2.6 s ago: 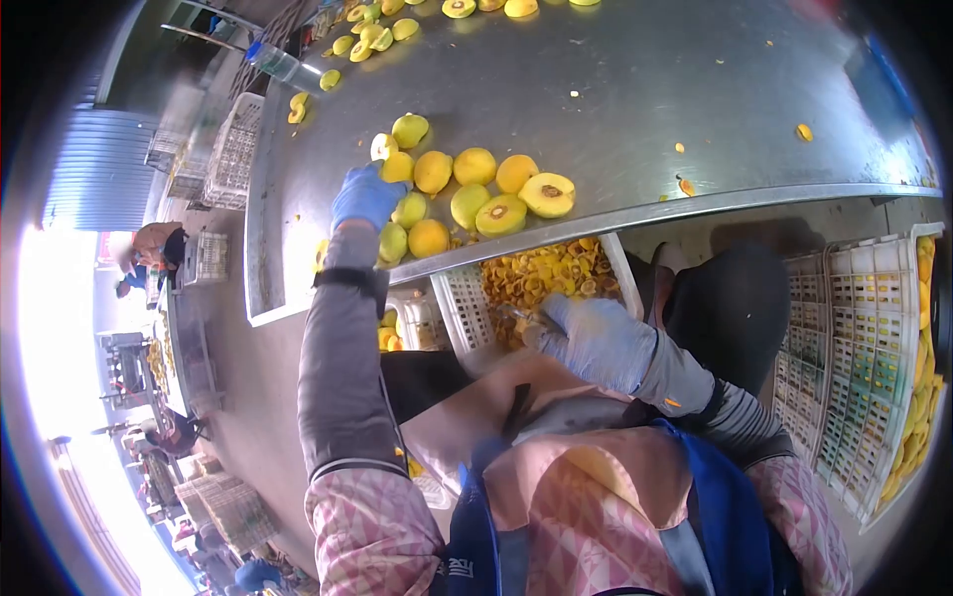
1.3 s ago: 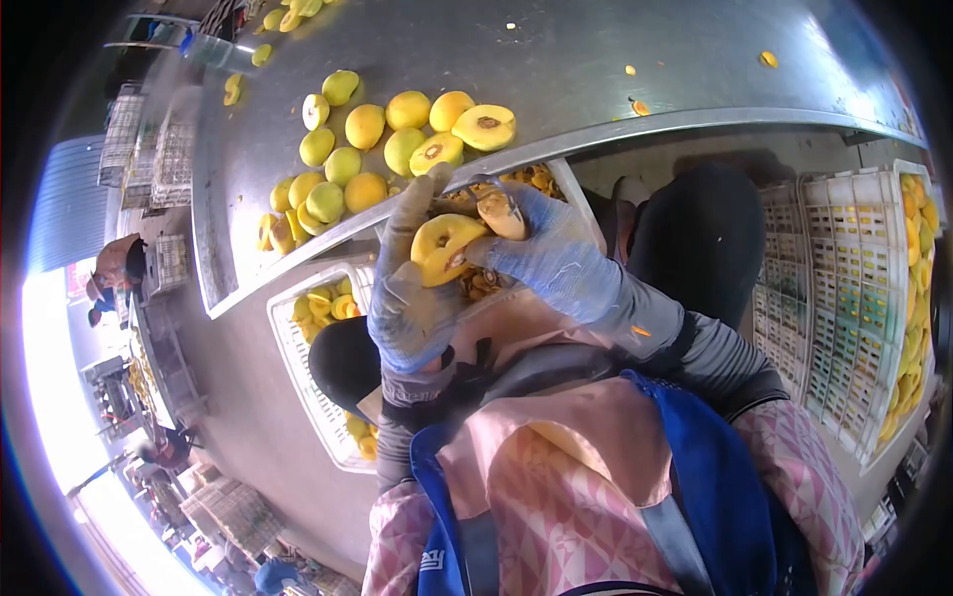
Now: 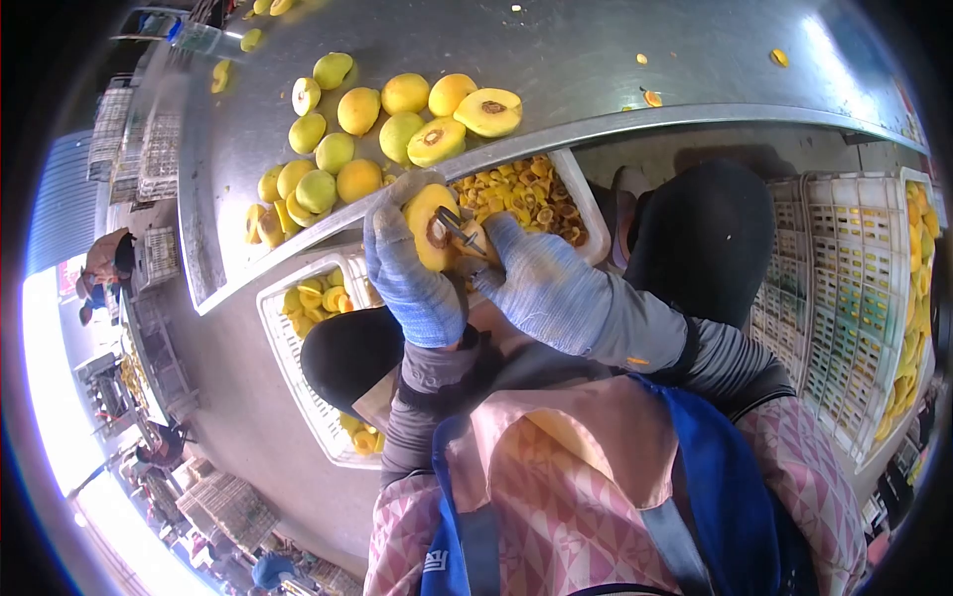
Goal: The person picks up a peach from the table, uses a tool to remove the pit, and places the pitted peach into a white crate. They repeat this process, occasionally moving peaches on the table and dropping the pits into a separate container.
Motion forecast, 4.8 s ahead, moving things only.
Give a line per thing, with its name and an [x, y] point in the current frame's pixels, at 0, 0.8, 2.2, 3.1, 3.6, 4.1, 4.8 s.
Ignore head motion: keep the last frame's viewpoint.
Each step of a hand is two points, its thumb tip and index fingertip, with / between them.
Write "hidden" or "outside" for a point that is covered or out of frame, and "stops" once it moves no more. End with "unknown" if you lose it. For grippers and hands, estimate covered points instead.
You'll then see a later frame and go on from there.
pitting tool with wooden handle: [466, 234] [466, 252] [472, 253] [473, 265] [476, 267] [478, 279] [476, 283]
yellow peach half: [432, 226] [443, 235] [453, 229] [459, 243] [465, 243] stops
left hand: [403, 218]/[409, 183] [395, 208]/[436, 189] [404, 207]/[437, 188] [419, 205]/[448, 202] [428, 198]/[458, 201] [437, 207]/[458, 214] [438, 230]/[442, 216]
right hand: [467, 271]/[489, 242] [471, 287]/[485, 255] [474, 288]/[488, 254] [470, 299]/[478, 264] [479, 300]/[490, 275] [508, 261]/[484, 297] [500, 279]/[490, 320]

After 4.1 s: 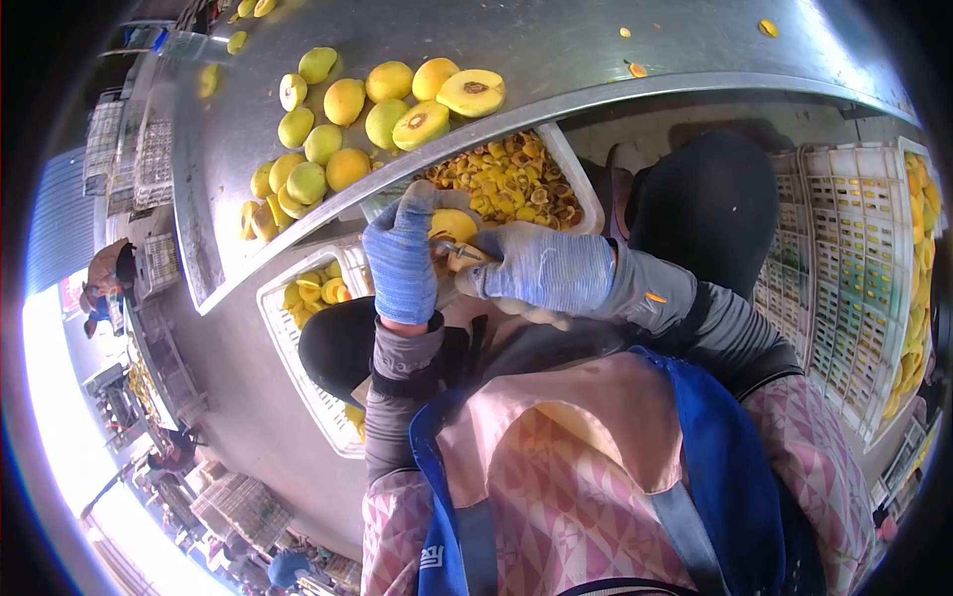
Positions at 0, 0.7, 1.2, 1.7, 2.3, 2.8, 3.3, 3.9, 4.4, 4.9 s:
pitting tool with wooden handle: [463, 256] [459, 259] [452, 246] [449, 251] [459, 230] [433, 292] [453, 219] [462, 252] [458, 216] [450, 207]
yellow peach half: [451, 231] [448, 228] [436, 223] [435, 230] [402, 248] [394, 257] [394, 269] hidden hidden hidden
yellow-green peach half: [293, 91] [293, 91] [293, 91] [293, 91] [293, 91] [293, 91] [293, 91] [293, 91] [310, 85] [317, 92]
left hand: [419, 187]/[443, 194] [420, 209]/[425, 196] [408, 207]/[412, 195] [393, 210]/[418, 199] [335, 239]/[384, 210] [339, 260]/[372, 223] [336, 265]/[368, 229] [246, 269]/[245, 254] [318, 95]/[302, 82] [309, 100]/[306, 76]
right hand: [493, 236]/[469, 273] [483, 254]/[476, 296] [449, 261]/[461, 244] [446, 265]/[452, 251] [455, 242]/[462, 233] [425, 311]/[424, 267] [427, 275]/[430, 236] [465, 275]/[482, 242] [456, 248]/[476, 212] [444, 235]/[462, 209]

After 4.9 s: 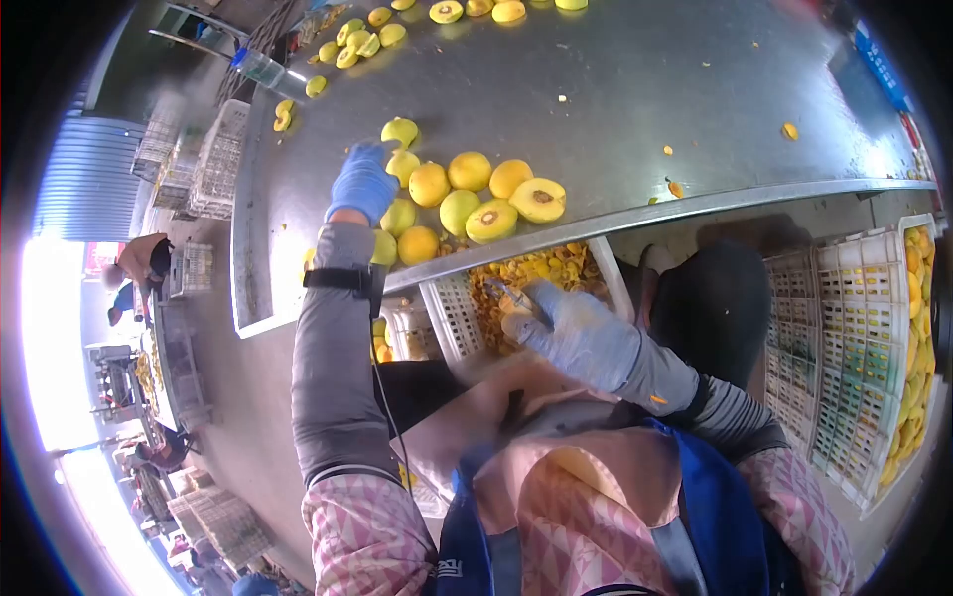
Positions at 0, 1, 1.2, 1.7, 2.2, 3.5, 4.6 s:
pitting tool with wooden handle: [518, 302] [531, 287] [522, 304] [515, 312] [519, 318] [520, 334] [519, 333]
yellow-green peach half: [401, 167] [482, 284] [497, 291] [487, 306] [500, 310] [512, 311] [321, 393]
left hand: [392, 172]/[391, 149] [417, 264]/[483, 242] [439, 266]/[491, 244] [417, 282]/[473, 258] [444, 281]/[492, 263] [486, 293]/[499, 277] [317, 363]/[312, 351]
right hand: [513, 326]/[526, 304] [528, 312]/[532, 290] [517, 324]/[526, 301] [514, 342]/[529, 308] [519, 346]/[532, 314] [515, 358]/[513, 340] [536, 350]/[541, 326]

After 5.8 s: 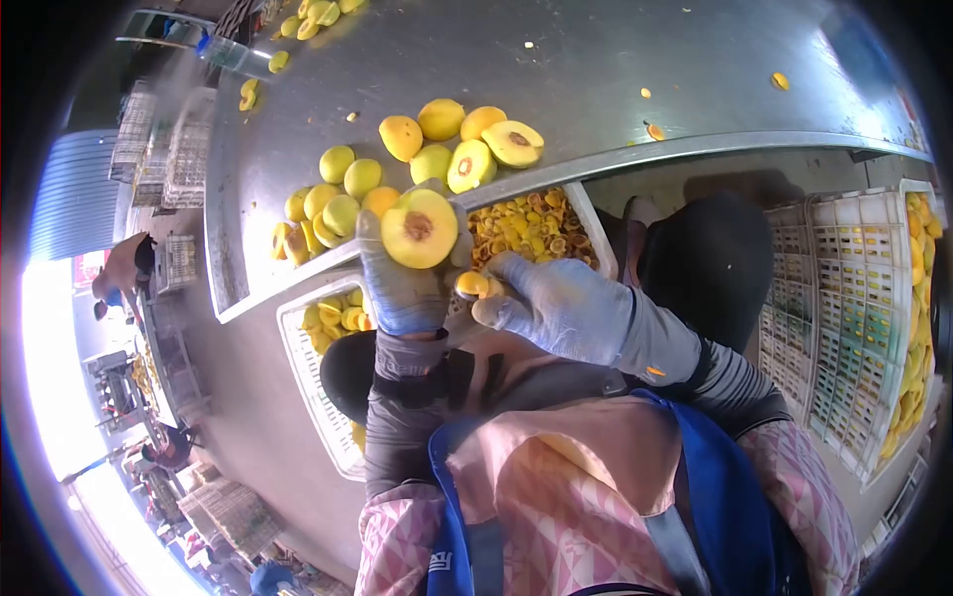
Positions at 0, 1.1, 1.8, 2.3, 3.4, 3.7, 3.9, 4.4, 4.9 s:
pitting tool with wooden handle: [475, 286] [487, 262] [494, 275] [494, 275] [495, 283] [496, 282] [498, 283] [498, 287] [511, 300]
green peach half: [418, 229] [466, 259] [477, 269] [485, 263] [489, 264] [491, 264] [493, 263] [495, 264] [483, 258]
left hand: [360, 210]/[427, 188] [412, 248]/[446, 215] [429, 241]/[474, 230] [442, 245]/[472, 223] [453, 244]/[472, 229] [447, 237]/[478, 229] [449, 237]/[483, 229] [464, 248]/[481, 227] [480, 261]/[469, 220]
right hand: [488, 308]/[505, 278] [487, 292]/[506, 259] [492, 303]/[507, 274] [491, 298]/[506, 281] [495, 305]/[490, 288] [491, 305]/[499, 289] [494, 307]/[496, 285] [486, 303]/[490, 297] [507, 265]/[493, 313]

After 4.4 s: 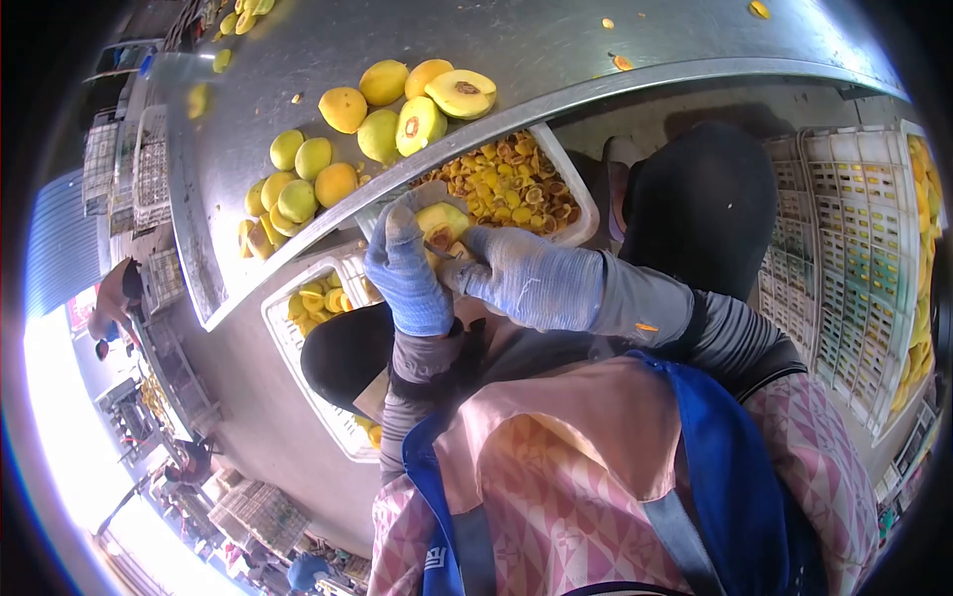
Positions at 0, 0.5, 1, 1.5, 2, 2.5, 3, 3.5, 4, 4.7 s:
pitting tool with wooden handle: [457, 253] [469, 268] [445, 249] [438, 263] [446, 270] [446, 265] [458, 248] [453, 190] [445, 222] [484, 177]
green peach half: [441, 231] [428, 227] [415, 237] [417, 250] [369, 289] [328, 333] hidden hidden hidden hidden
orange-yellow peach half: [343, 109] [343, 109] [343, 109] [343, 109] [343, 109] [343, 109] [343, 109] [334, 162] [402, 227] [422, 239]
left hand: [404, 219]/[429, 191] [425, 230]/[415, 185] [394, 233]/[392, 209] [387, 246]/[392, 216] [307, 294]/[351, 248] [275, 349]/[304, 306] [272, 224]/[260, 186] [324, 152]/[339, 138] [340, 230]/[383, 181] [383, 297]/[373, 219]
right hand: [443, 274]/[451, 265] [459, 229]/[451, 285] [446, 269]/[459, 248] [432, 277]/[441, 268] [430, 291]/[441, 261] [450, 292]/[461, 260] [464, 275]/[483, 242] [440, 235]/[458, 199] [427, 255]/[439, 236] [453, 219]/[460, 168]

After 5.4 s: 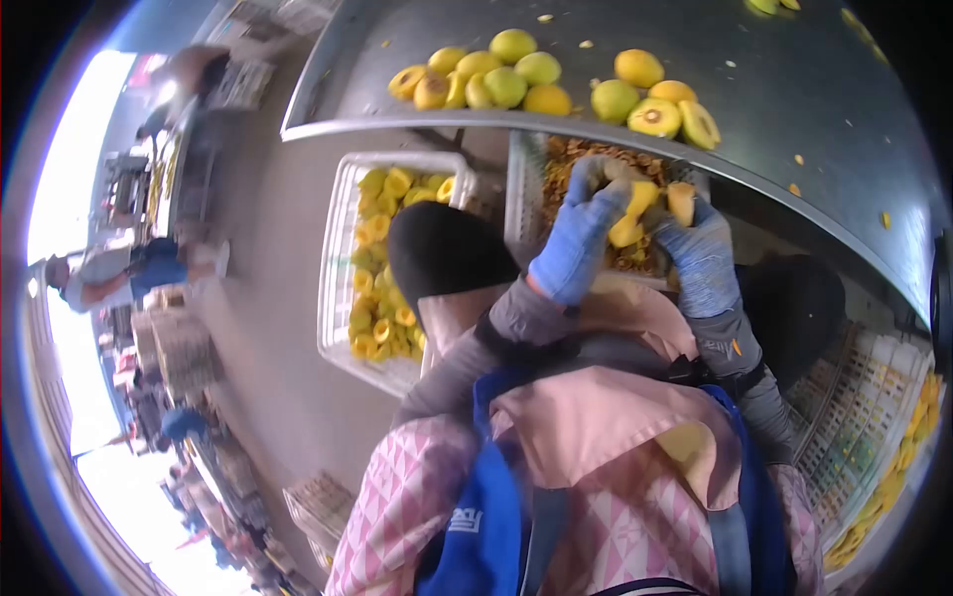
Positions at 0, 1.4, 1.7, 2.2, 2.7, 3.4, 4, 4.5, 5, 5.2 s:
pitting tool with wooden handle: [681, 201] [684, 201] [665, 232] [638, 273] [616, 304] [629, 258] [638, 222] [657, 226] [628, 231] [634, 223]
orange-yellow peach half: [633, 213] [562, 201] [569, 211] [561, 211] [560, 210] [562, 207] [550, 199] [588, 209] [608, 208] [602, 205]
left hand: [620, 190]/[627, 176] [539, 170]/[566, 167] [543, 177]/[565, 175] [536, 186]/[552, 179] [539, 173]/[569, 180] [539, 170]/[571, 176] [525, 168]/[557, 168] [553, 178]/[590, 170] [572, 163]/[619, 173] [563, 155]/[608, 161]
right hand: [645, 219]/[651, 190] [668, 215]/[681, 198] [620, 270]/[634, 259] [617, 292]/[630, 279] [621, 318]/[626, 304] [616, 279]/[619, 272] [637, 232]/[643, 240] [651, 239]/[651, 234] [628, 284]/[634, 261] [631, 257]/[644, 242]

